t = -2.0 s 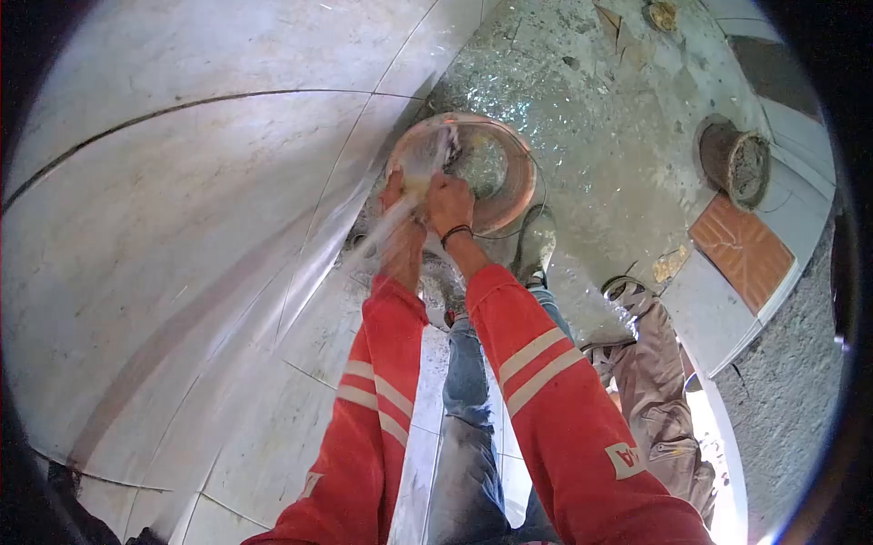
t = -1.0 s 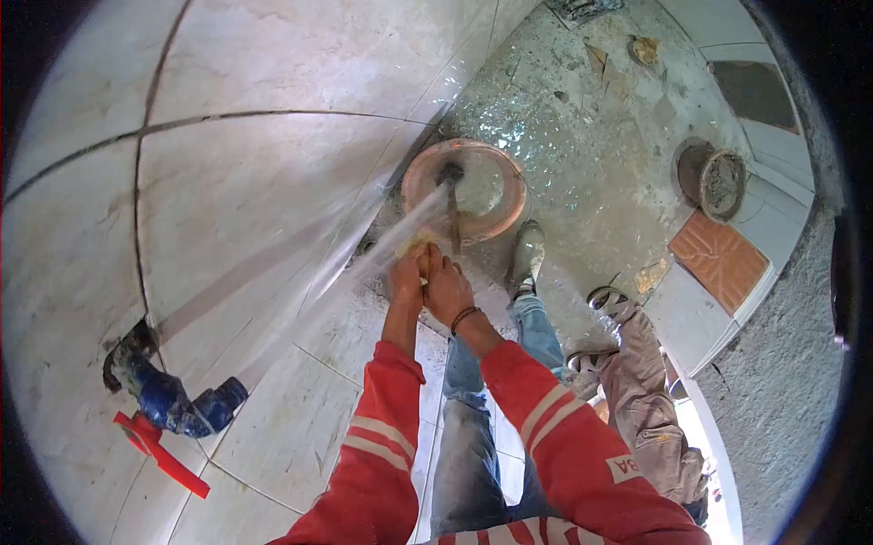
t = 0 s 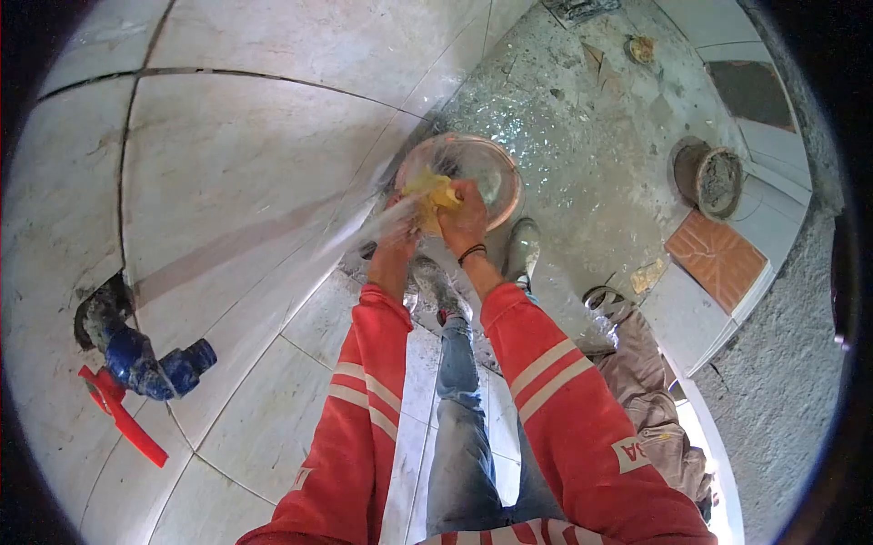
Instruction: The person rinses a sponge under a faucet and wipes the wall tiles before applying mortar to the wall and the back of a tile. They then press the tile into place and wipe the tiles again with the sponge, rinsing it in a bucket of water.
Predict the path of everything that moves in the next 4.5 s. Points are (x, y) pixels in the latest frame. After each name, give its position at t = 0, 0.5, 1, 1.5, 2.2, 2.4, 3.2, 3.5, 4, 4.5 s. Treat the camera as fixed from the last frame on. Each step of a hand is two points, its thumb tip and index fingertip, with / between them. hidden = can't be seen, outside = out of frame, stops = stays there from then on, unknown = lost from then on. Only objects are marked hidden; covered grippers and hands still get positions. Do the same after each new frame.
yellow sponge: (432, 199) (429, 206) (393, 199) (431, 208) (392, 334) (387, 354) (149, 486) (152, 489) (153, 499) (149, 478)
left hand: (400, 194)/(414, 192) (404, 185)/(419, 178) (406, 196)/(420, 191) (398, 199)/(411, 195) (365, 301)/(384, 300) (355, 315)/(370, 308) (148, 425)/(94, 399) (147, 427)/(97, 397) (159, 459)/(111, 436) (144, 421)/(110, 390)
right hand: (433, 208)/(445, 188) (438, 209)/(445, 188) (413, 208)/(432, 203) (427, 211)/(440, 203) (471, 211)/(471, 209) (457, 216)/(458, 207) (442, 219)/(442, 208) (453, 220)/(454, 211) (464, 217)/(464, 209) (471, 216)/(473, 208)

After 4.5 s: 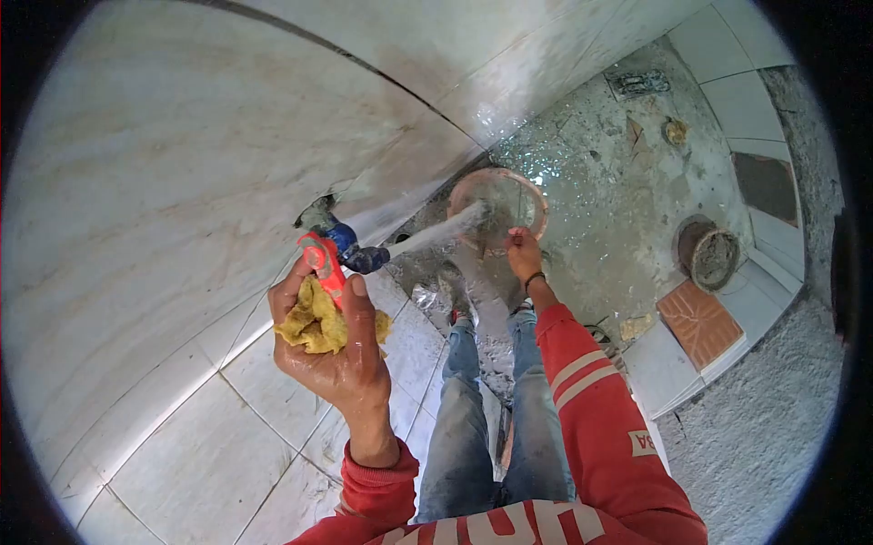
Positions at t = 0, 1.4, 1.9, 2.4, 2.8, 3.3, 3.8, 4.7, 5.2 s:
yellow sponge: (321, 322) (332, 321) (337, 321) (314, 321) (314, 320) (324, 322) (322, 320) (287, 323) (332, 406)
red faucet handle: (323, 266) (325, 266) (324, 264) (321, 266) (324, 270) (322, 267) (320, 266) (308, 263) (294, 284)
left hand: (355, 277)/(317, 256) (356, 276)/(314, 257) (357, 278)/(312, 253) (351, 283)/(307, 257) (357, 286)/(314, 259) (355, 279)/(311, 256) (351, 281)/(307, 256) (308, 292)/(293, 245) (341, 387)/(313, 349)
right hand: (508, 236)/(510, 231) (495, 237)/(499, 229) (504, 238)/(505, 230) (502, 235)/(498, 228) (498, 242)/(498, 229) (492, 247)/(495, 226) (490, 251)/(498, 228) (538, 215)/(541, 220) (527, 273)/(529, 244)

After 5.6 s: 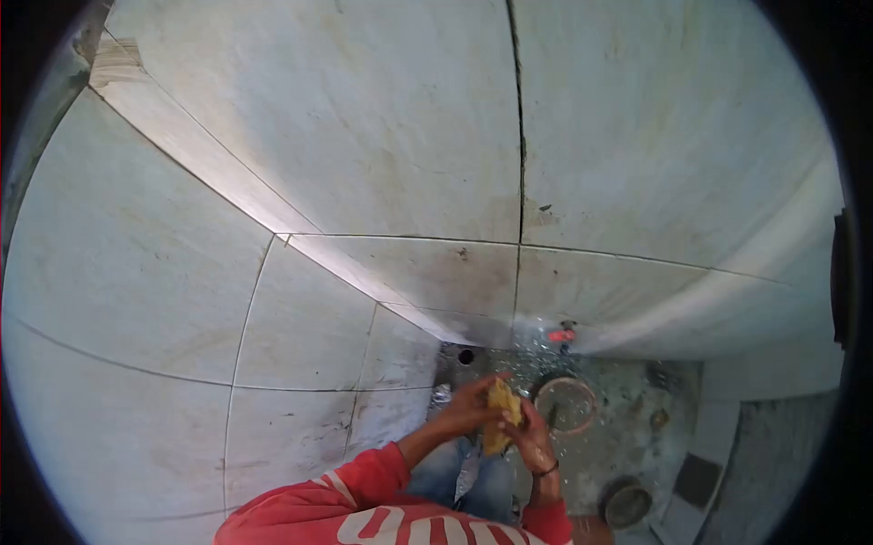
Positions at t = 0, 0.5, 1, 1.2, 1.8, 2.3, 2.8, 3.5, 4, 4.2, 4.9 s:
yellow sponge: (501, 414) (435, 384) outside (514, 151) (504, 169) (603, 270) outside (115, 88) (108, 94) (77, 73) (95, 89)
left hand: (507, 416)/(512, 379) (411, 361)/(435, 344) (412, 371)/(426, 361) (396, 379)/(409, 373) (387, 384)/(400, 380) (367, 390)/(378, 385) (442, 355)/(454, 352) (430, 355)/(440, 341) (366, 386)/(376, 376) (371, 384)/(380, 372) (397, 381)/(406, 370)
right hand: (497, 422)/(511, 392) (457, 388)/(465, 360) unknown

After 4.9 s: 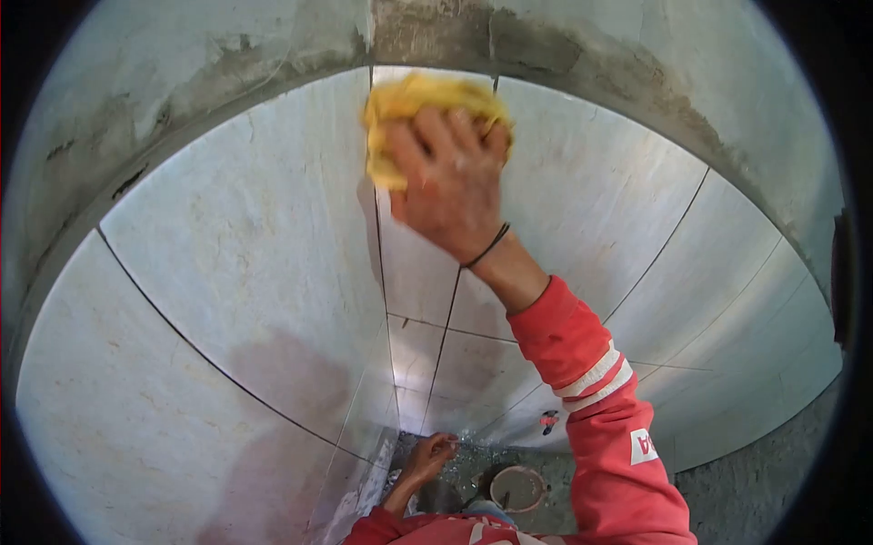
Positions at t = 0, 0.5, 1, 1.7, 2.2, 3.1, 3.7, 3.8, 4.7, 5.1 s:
yellow sponge: (431, 123) (464, 128) (515, 301) (498, 391) (564, 378) (575, 413) (508, 413) (512, 412) (433, 394) (345, 413)
left hand: (451, 447)/(455, 439) (425, 458)/(428, 450) (415, 454)/(421, 448) (416, 460)/(422, 456) (402, 468)/(405, 464) (499, 450)/(499, 446) (512, 450)/(513, 446) (499, 464)/(499, 460) (427, 544)/(426, 538) outside
right hand: (412, 164)/(405, 137) (440, 162)/(451, 125) (492, 326)/(493, 308) (485, 391)/(495, 388) (561, 379)/(572, 380) (583, 409)/(579, 405) (510, 406)/(504, 407) (515, 406)/(509, 407) (442, 393)/(438, 392) (356, 430)/(363, 404)

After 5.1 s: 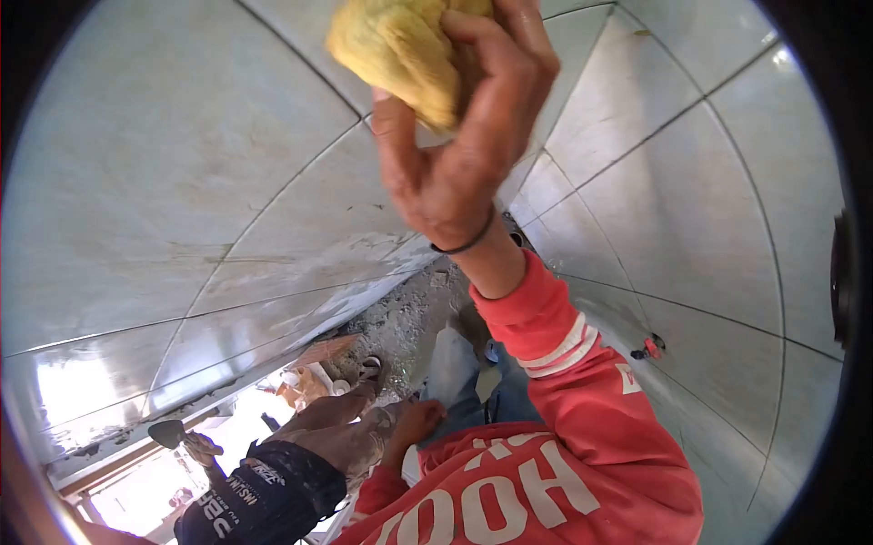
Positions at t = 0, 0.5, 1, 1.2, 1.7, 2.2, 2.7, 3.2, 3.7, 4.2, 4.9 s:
yellow sponge: (406, 52) (415, 210) (394, 247) (389, 257) (364, 253) (271, 241) (226, 344) (383, 256) (456, 228) (363, 271) (290, 343)
left hand: (441, 408)/(439, 408) (427, 382)/(427, 377) (317, 340)/(311, 341) (342, 336)/(338, 336) (420, 310)/(418, 305) (398, 326)/(395, 322) (362, 321)/(360, 319) (341, 347)/(338, 344) (323, 340)/(314, 342) (338, 327)/(312, 332) (367, 365)/(359, 368)
right hand: (413, 108)/(466, 53) (407, 234)/(419, 207) (345, 320)/(366, 351) (386, 275)/(378, 266) (219, 235)/(188, 205) (252, 263)/(250, 206) (224, 338)/(204, 367) (384, 267)/(382, 253) (436, 242)/(461, 224) (363, 290)/(352, 285) (310, 342)/(289, 351)

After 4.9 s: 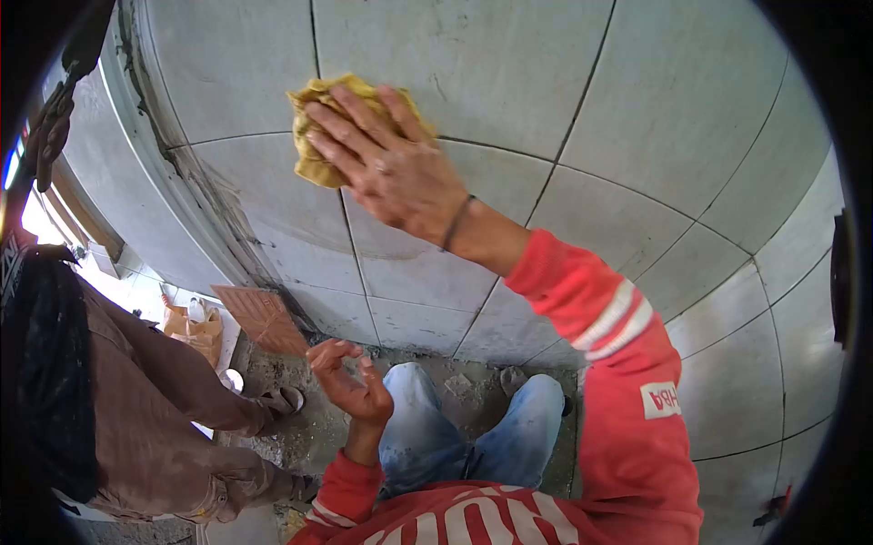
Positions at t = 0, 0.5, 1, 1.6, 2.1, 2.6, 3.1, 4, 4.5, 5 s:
yellow sponge: (348, 128) outside (393, 319) (162, 137) (199, 190) (190, 151) (199, 143) (336, 260) (301, 177) hidden
left hand: (363, 359)/(347, 349) (345, 379)/(339, 370) (403, 345)/(417, 314) (187, 112)/(123, 129) (214, 179)/(181, 190) (211, 158)/(188, 149) (220, 153)/(193, 140) (363, 256)/(320, 246) (333, 182)/(290, 155) unknown
right hand: (360, 183)/(324, 134) outside (417, 347)/(401, 321) (678, 220)/(696, 193) (639, 210)/(664, 185) (639, 209)/(660, 185) (636, 207)/(656, 186) (635, 212)/(659, 184) (654, 214)/(672, 188) unknown

